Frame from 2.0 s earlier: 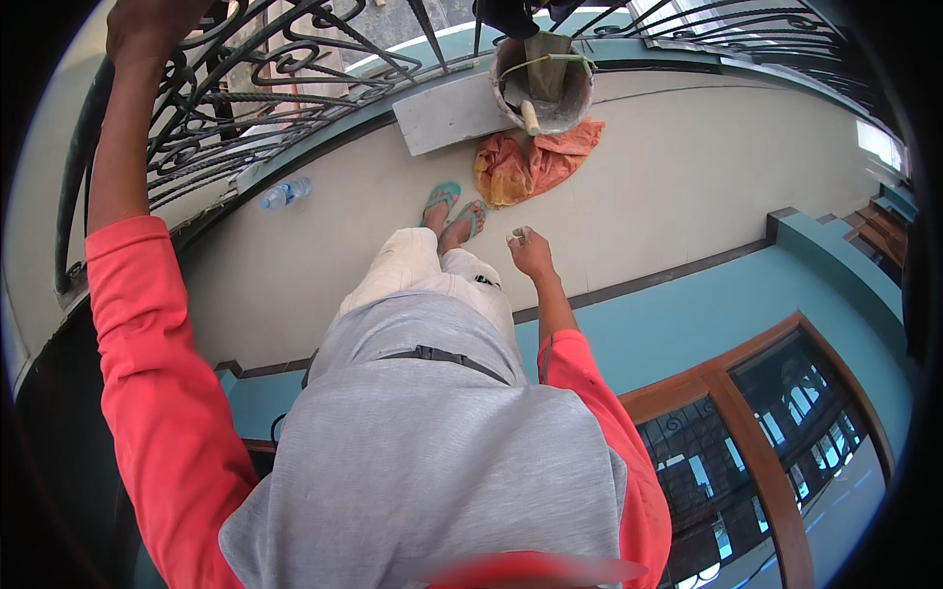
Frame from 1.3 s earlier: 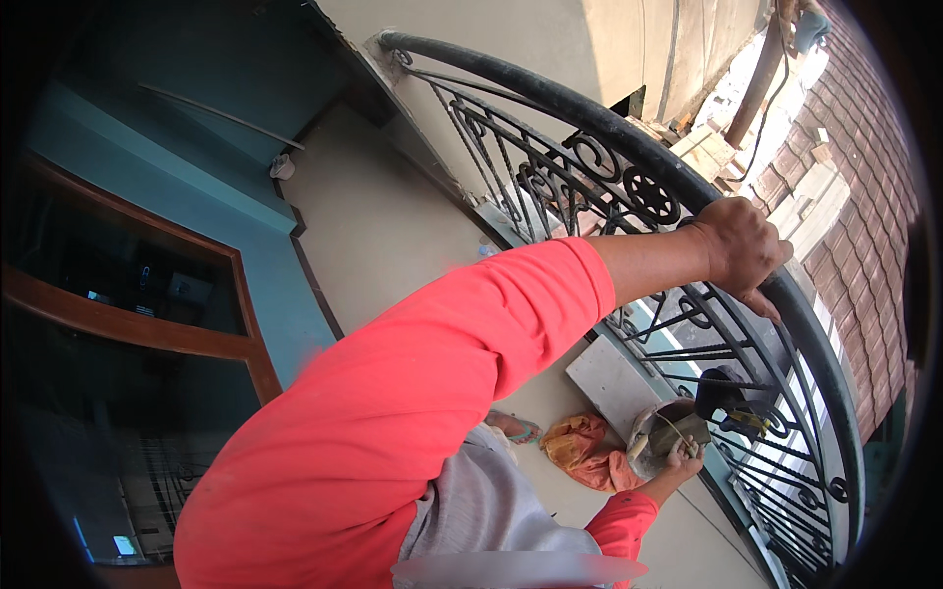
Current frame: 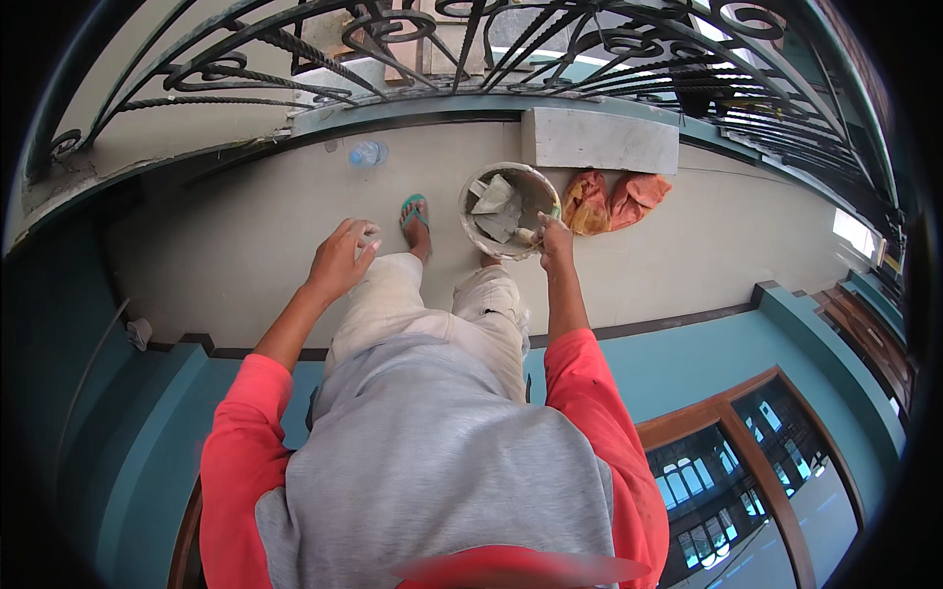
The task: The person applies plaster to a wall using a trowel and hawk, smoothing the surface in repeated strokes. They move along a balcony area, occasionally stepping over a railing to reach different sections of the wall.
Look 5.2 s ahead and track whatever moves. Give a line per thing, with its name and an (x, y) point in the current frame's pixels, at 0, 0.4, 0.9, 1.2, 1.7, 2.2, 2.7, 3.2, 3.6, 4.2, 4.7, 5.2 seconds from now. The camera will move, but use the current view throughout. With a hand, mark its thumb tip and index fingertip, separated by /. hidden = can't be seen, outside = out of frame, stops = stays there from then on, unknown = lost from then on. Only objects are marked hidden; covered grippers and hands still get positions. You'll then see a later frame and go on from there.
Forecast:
plaster-stained bucket with wire handle: (510, 211) (462, 184) stops
rectangular plastering hawk: (495, 196) (445, 177) (451, 183) (451, 183) (460, 184) (444, 220) (420, 221) (426, 222) (442, 216) (434, 208) (427, 221) (427, 214)
wooden-handled steel trowel: (513, 230) (468, 197) (488, 198) (488, 198) (488, 198) (488, 198) (489, 197) (488, 200) (468, 209) (495, 228) (475, 233) (469, 246)
left hand: (378, 248)/(374, 230) (391, 320)/(373, 312) (404, 245)/(397, 247) (419, 289)/(414, 287) (396, 227)/(398, 238) (434, 227)/(441, 232) (414, 236)/(419, 238) (414, 233)/(423, 234) (430, 224)/(440, 228) (421, 216)/(433, 219) (421, 230)/(432, 232) (417, 226)/(424, 226)
right hand: (540, 213)/(539, 215) (473, 203)/(473, 209) (534, 202)/(545, 198) (454, 202)/(453, 208) (452, 210)/(447, 210) (456, 266)/(452, 271) (485, 209)/(489, 213) (486, 228)/(499, 223) (463, 250)/(473, 236) (492, 271)/(498, 258) (489, 237)/(482, 258) (480, 275)/(488, 273)

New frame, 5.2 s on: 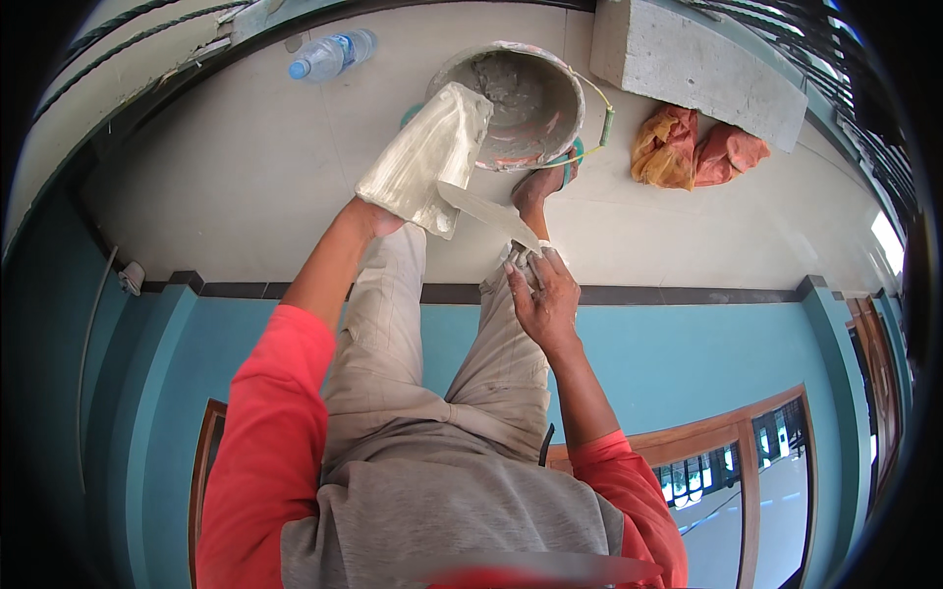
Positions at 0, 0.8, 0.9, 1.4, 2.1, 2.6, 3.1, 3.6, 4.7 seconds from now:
rectangular plastering hawk: (427, 159) (361, 205) (346, 197) (342, 197) (349, 193) (345, 195) (329, 186) (329, 203) (150, 460)
wooden-handled steel trowel: (497, 221) (510, 111) (515, 100) (508, 103) (531, 98) (485, 97) (481, 114) (546, 270) (141, 559)
left hand: (413, 169)/(427, 165) (335, 211)/(345, 198) (326, 210)/(338, 194) (316, 209)/(335, 202) (315, 207)/(336, 201) (314, 208)/(335, 204) (307, 211)/(322, 196) (303, 215)/(372, 187) (127, 489)/(126, 468)
right hand: (510, 270)/(524, 265) (515, 138)/(534, 139) (518, 134)/(539, 136) (496, 128)/(514, 133) (517, 125)/(533, 127) (485, 126)/(500, 122) (496, 145)/(506, 133) (553, 341)/(561, 308) outside/(246, 576)

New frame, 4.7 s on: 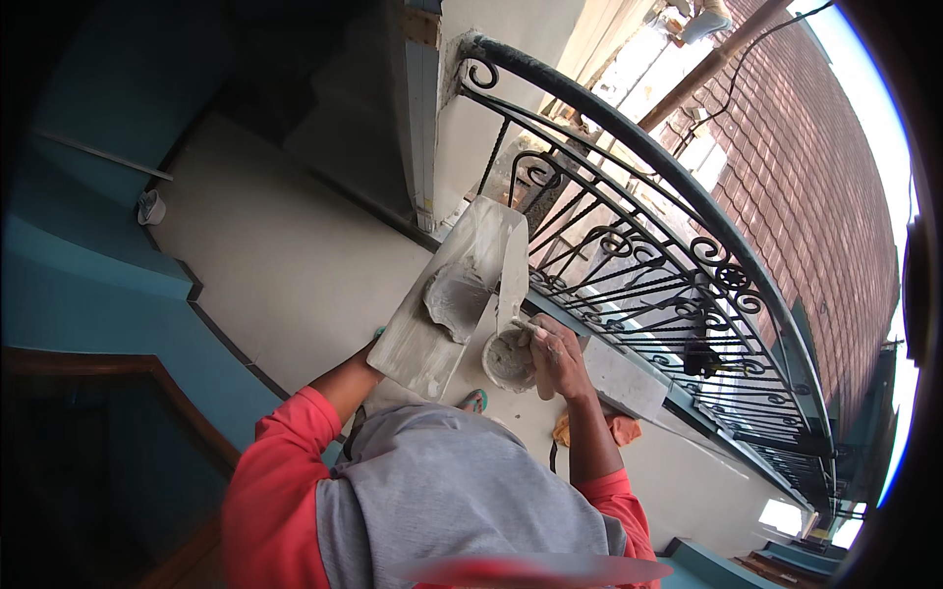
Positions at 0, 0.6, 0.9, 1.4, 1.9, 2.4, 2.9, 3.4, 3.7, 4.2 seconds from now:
rectangular plastering hawk: (448, 297) (339, 220) (339, 226) (348, 212) (343, 182) (285, 213) (264, 246) (272, 249) (267, 263) (274, 242)
wooden-handled steel trowel: (514, 287) (449, 232) (431, 217) (416, 228) (433, 234) (445, 143) (437, 131) (433, 135) (440, 118) (437, 122)
left hand: (431, 274)/(461, 281) (315, 202)/(345, 208) (305, 201)/(334, 207) (318, 190)/(344, 198) (324, 180)/(348, 189) (275, 213)/(287, 223) (242, 248)/(272, 244) (245, 250)/(273, 253) (243, 263)/(267, 268) (252, 246)/(282, 246)
right hand: (536, 333)/(528, 348) (455, 278)/(456, 270) (454, 241)/(446, 271) (433, 244)/(428, 272) (437, 254)/(422, 259) (447, 160)/(444, 174) (440, 147)/(443, 163) (430, 155)/(432, 171) (436, 138)/(437, 159) (433, 147)/(432, 167)

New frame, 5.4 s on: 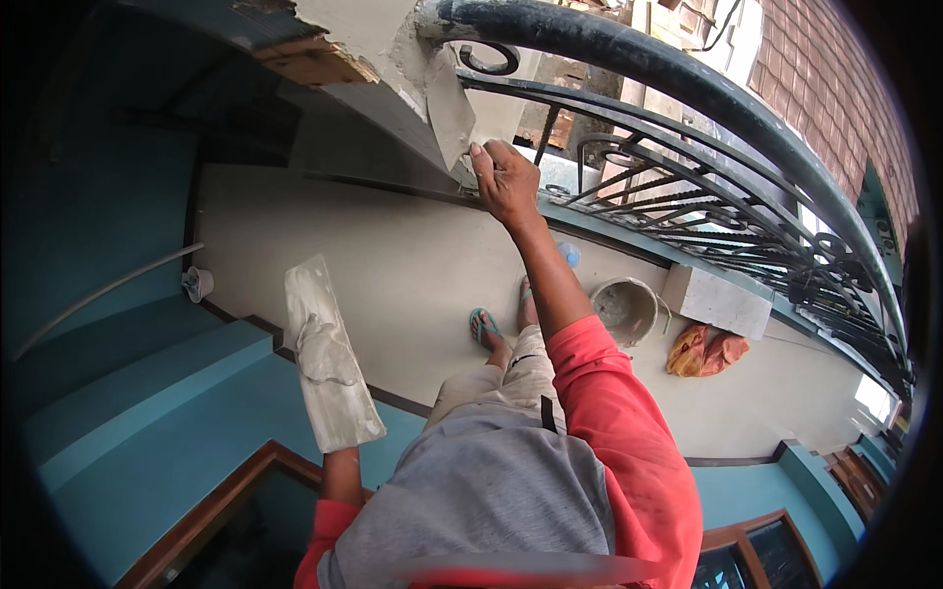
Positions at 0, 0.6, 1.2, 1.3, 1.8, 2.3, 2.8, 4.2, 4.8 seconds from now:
rectangular plastering hawk: (329, 355) (332, 348) (337, 345) (337, 344) (358, 321) (387, 317) (394, 323) (355, 328) (356, 323)
wooden-handled steel trowel: (452, 121) (462, 162) (434, 145) (440, 118) (446, 218) (421, 332) (422, 338) (445, 96) (406, 129)
left hand: (310, 369)/(328, 352) (314, 358)/(339, 357) (311, 362)/(335, 346) (310, 361)/(336, 343) (333, 322)/(348, 297) (352, 319)/(368, 291) (367, 322)/(384, 295) (330, 317)/(349, 294) (331, 314)/(350, 291)
right hand: (476, 151)/(487, 168) (464, 188)/(466, 211) (448, 183)/(461, 207) (452, 162)/(464, 186) (476, 283)/(480, 280) (455, 330)/(487, 317) (452, 330)/(486, 317) (468, 120)/(483, 134) (439, 173)/(461, 183)

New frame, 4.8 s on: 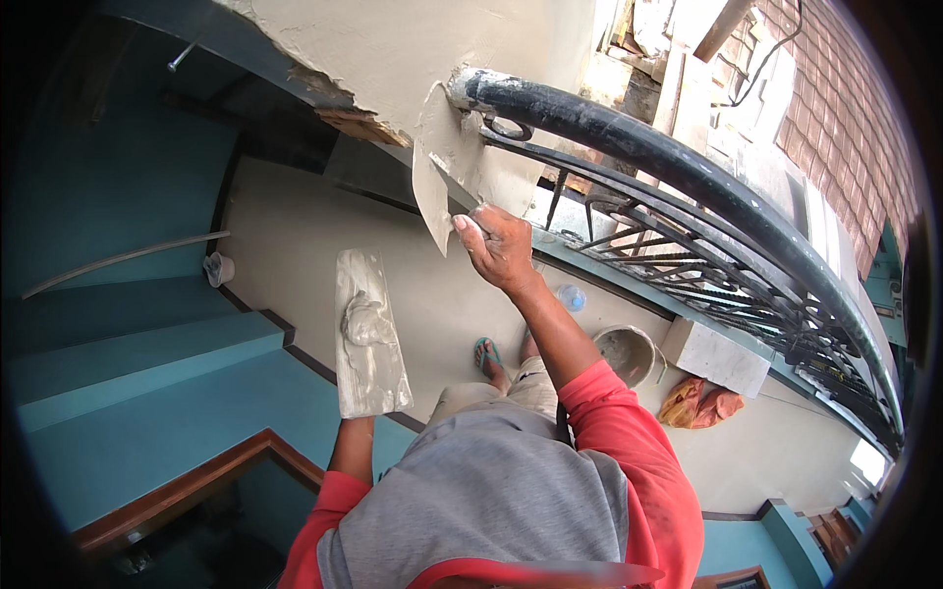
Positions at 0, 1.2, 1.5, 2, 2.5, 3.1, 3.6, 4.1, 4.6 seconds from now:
rectangular plastering hawk: (368, 336) (367, 334) (365, 336) (365, 343) (363, 340) (365, 341) (366, 347) (403, 332) (384, 320)
wooden-handled steel trowel: (436, 177) (429, 220) (464, 177) (462, 171) (488, 209) (461, 208) (513, 232) (418, 298) (489, 314)
left hand: (348, 324)/(368, 306) (348, 328)/(368, 312) (347, 328)/(368, 313) (345, 340)/(365, 325) (345, 339)/(365, 325) (347, 340)/(367, 326) (346, 357)/(365, 343) (379, 331)/(398, 318) (374, 327)/(391, 327)
right hand: (458, 219)/(477, 230) (458, 237)/(473, 248) (476, 214)/(488, 228) (469, 208)/(481, 225) (485, 230)/(480, 253) (464, 237)/(466, 261) (516, 245)/(508, 264) (460, 319)/(470, 319) (522, 329)/(532, 325)

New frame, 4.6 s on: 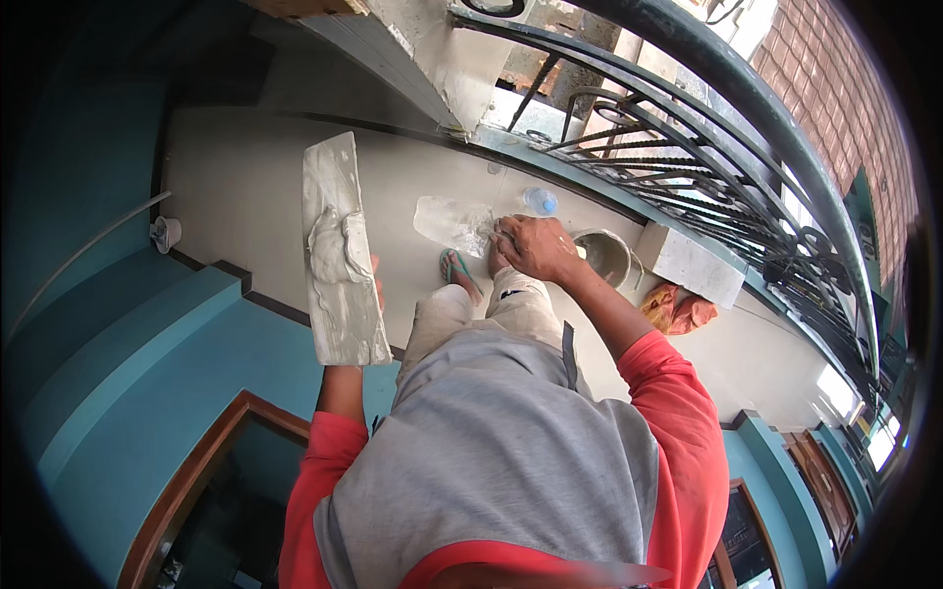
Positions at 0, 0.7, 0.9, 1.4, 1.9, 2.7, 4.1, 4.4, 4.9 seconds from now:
rectangular plastering hawk: (340, 252) (303, 222) (282, 208) (273, 208) (270, 212) (280, 218) (283, 204) stops
wooden-handled steel trowel: (460, 227) (482, 200) (468, 231) (475, 214) (477, 144) (459, 116) (443, 116) (435, 113) (421, 105)
left hand: (330, 261)/(350, 258) (297, 231)/(309, 232) (277, 218)/(289, 218) (273, 217)/(284, 215) (266, 225)/(278, 222) (268, 230)/(289, 234) (264, 213)/(297, 206) (264, 214)/(296, 207) (266, 206)/(299, 200)
right hand: (500, 241)/(510, 236) (476, 240)/(484, 240) (461, 266)/(474, 270) (463, 252)/(475, 258) (462, 179)/(482, 184) (451, 155)/(470, 157) (442, 173)/(463, 171) (432, 183)/(458, 179) (420, 196)/(450, 189)

